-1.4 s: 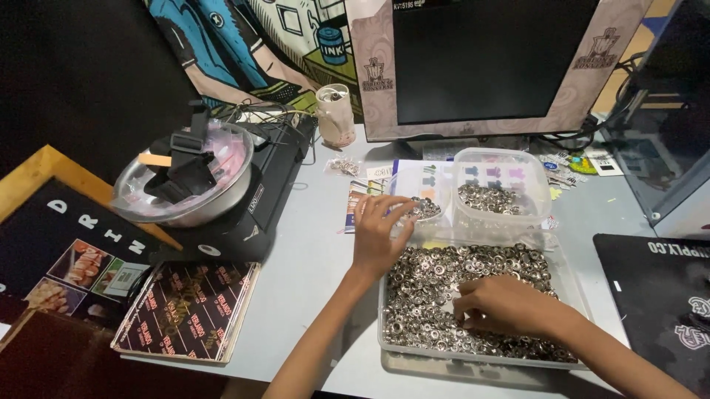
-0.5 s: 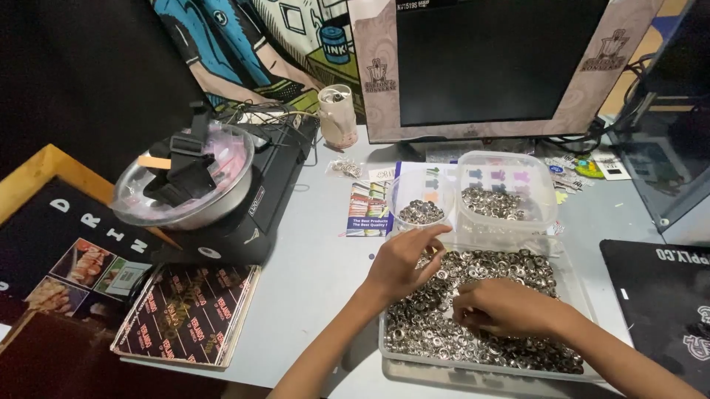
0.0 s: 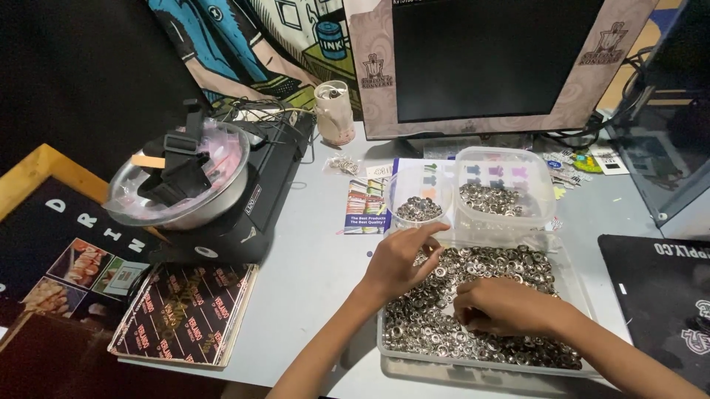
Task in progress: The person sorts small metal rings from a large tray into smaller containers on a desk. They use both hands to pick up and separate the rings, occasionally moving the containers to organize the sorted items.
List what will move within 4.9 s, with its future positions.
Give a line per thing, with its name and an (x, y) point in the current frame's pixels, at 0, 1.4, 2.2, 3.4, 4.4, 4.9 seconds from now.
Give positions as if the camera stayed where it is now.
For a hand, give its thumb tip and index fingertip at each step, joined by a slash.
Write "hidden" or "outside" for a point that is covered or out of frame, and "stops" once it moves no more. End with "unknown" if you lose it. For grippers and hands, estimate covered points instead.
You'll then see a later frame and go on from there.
left hand: (442, 252)/(447, 228) (445, 259)/(451, 252) (451, 270)/(451, 263) (451, 264)/(451, 261) (416, 221)/(417, 211) (438, 244)/(437, 240)
right hand: (474, 328)/(471, 327) (476, 312)/(476, 317) (462, 272)/(457, 267) (465, 272)/(457, 266) (460, 321)/(456, 314) (455, 330)/(449, 323)

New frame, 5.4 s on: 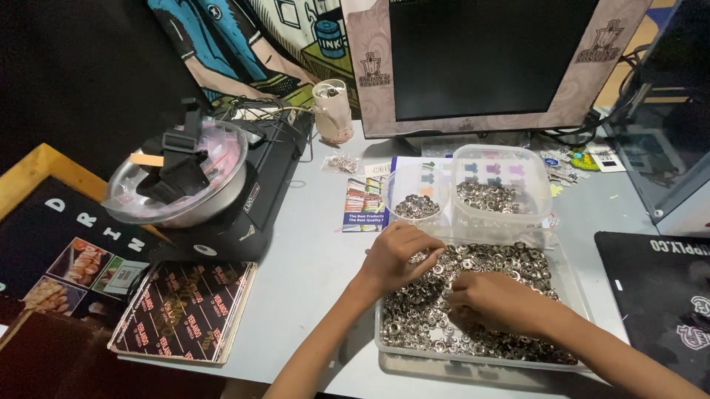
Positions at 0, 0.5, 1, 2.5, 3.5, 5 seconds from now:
left hand: (443, 254)/(444, 252) (449, 265)/(451, 256) (444, 266)/(448, 259) (403, 215)/(407, 204) (406, 219)/(412, 209) (436, 293)/(437, 291)
right hand: (459, 313)/(463, 318) (459, 270)/(454, 266) (463, 270)/(450, 266) (454, 309)/(444, 295) (538, 261)/(511, 249) (483, 283)/(471, 281)

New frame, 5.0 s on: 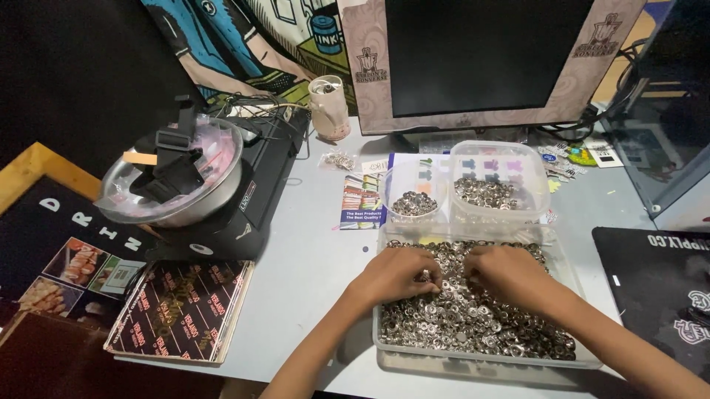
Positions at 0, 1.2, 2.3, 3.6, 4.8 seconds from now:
left hand: (433, 290)/(434, 288) (440, 273)/(446, 265) (428, 299)/(436, 291) (424, 284)/(438, 279) (435, 280)/(440, 272)
right hand: (480, 279)/(468, 278) (458, 277)/(452, 271) (461, 336)/(443, 334) (482, 262)/(471, 259) (486, 242)/(475, 234)

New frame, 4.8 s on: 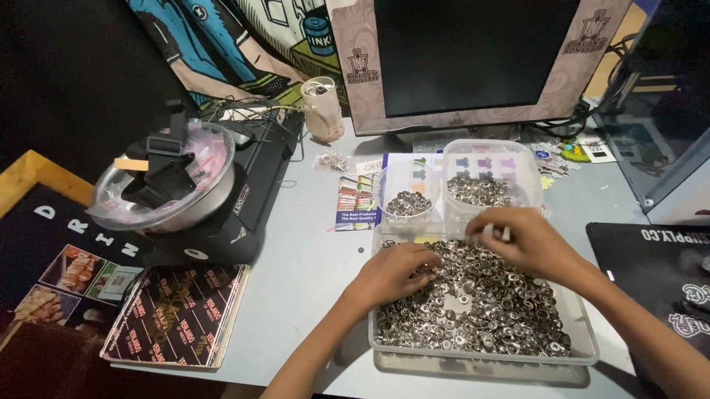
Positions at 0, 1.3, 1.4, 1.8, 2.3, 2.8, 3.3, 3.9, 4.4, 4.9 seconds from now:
large clear plastic tray of metal rings: (475, 294) (476, 291) (476, 294) (469, 309) (468, 291) (468, 286) (472, 295) (473, 307) stops
left hand: (430, 279)/(435, 271) (411, 245)/(412, 244) (389, 236)/(383, 236) (376, 245)/(361, 250) (362, 226)/(354, 241) (361, 226)/(354, 241) (365, 231)/(358, 248) (381, 245)/(370, 237) (431, 262)/(436, 254) (442, 286)/(445, 281)
right hand: (479, 240)/(468, 232) (537, 235)/(555, 220) (548, 245)/(571, 242) (554, 267)/(560, 258) (567, 260)/(584, 246) (573, 255)/(590, 240) (567, 266)/(582, 252) (556, 264)/(564, 253) (481, 288)/(468, 283) (462, 286)/(456, 278)

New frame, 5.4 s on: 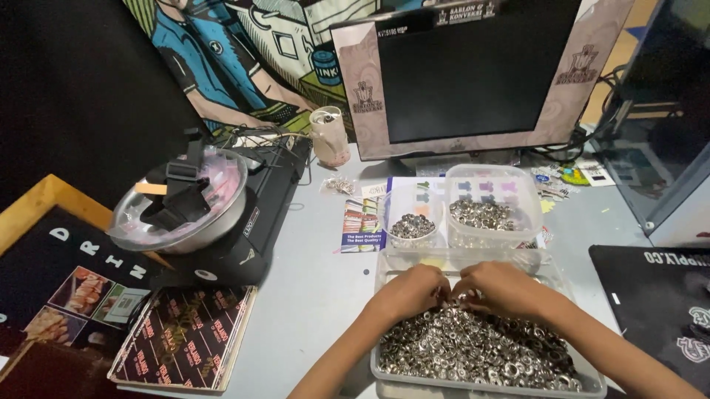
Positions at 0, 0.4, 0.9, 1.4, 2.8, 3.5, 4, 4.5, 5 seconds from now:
left hand: (435, 305)/(442, 304) (446, 305)/(448, 300) (453, 278)/(451, 269) (448, 255)/(441, 254) (446, 261)/(450, 256) (449, 260)/(452, 249) (410, 232)/(414, 223) (428, 243)/(435, 239) (433, 248)/(440, 245)
right hand: (473, 305)/(459, 303) (469, 307)/(462, 304) (460, 276)/(458, 272) (458, 267)/(455, 263) (456, 280)/(449, 277) (461, 265)/(455, 250) (454, 312)/(443, 307) (459, 313)/(448, 301) (458, 328)/(451, 325)

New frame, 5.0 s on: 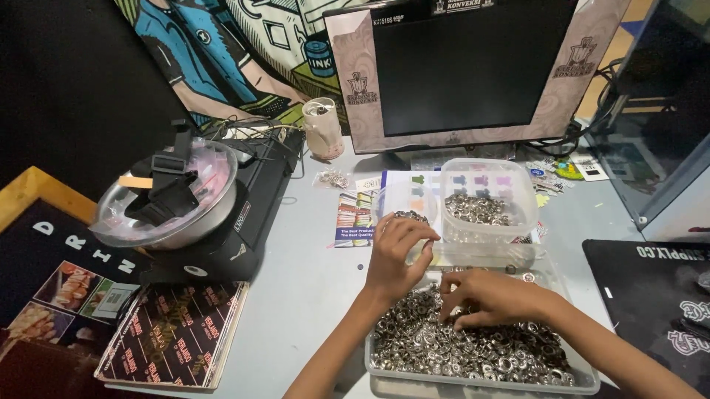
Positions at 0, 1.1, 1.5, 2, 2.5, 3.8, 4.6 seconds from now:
left hand: (430, 244)/(436, 241) (439, 252)/(444, 248) (439, 251)/(444, 249) (443, 254)/(450, 248) (450, 258)/(448, 243) (437, 249)/(438, 245) (440, 255)/(443, 250)
right hand: (454, 326)/(447, 322) (450, 331)/(442, 323) (451, 336)/(445, 334) (449, 269)/(441, 265) (458, 255)/(452, 251) (453, 312)/(431, 300) (469, 292)/(451, 301)

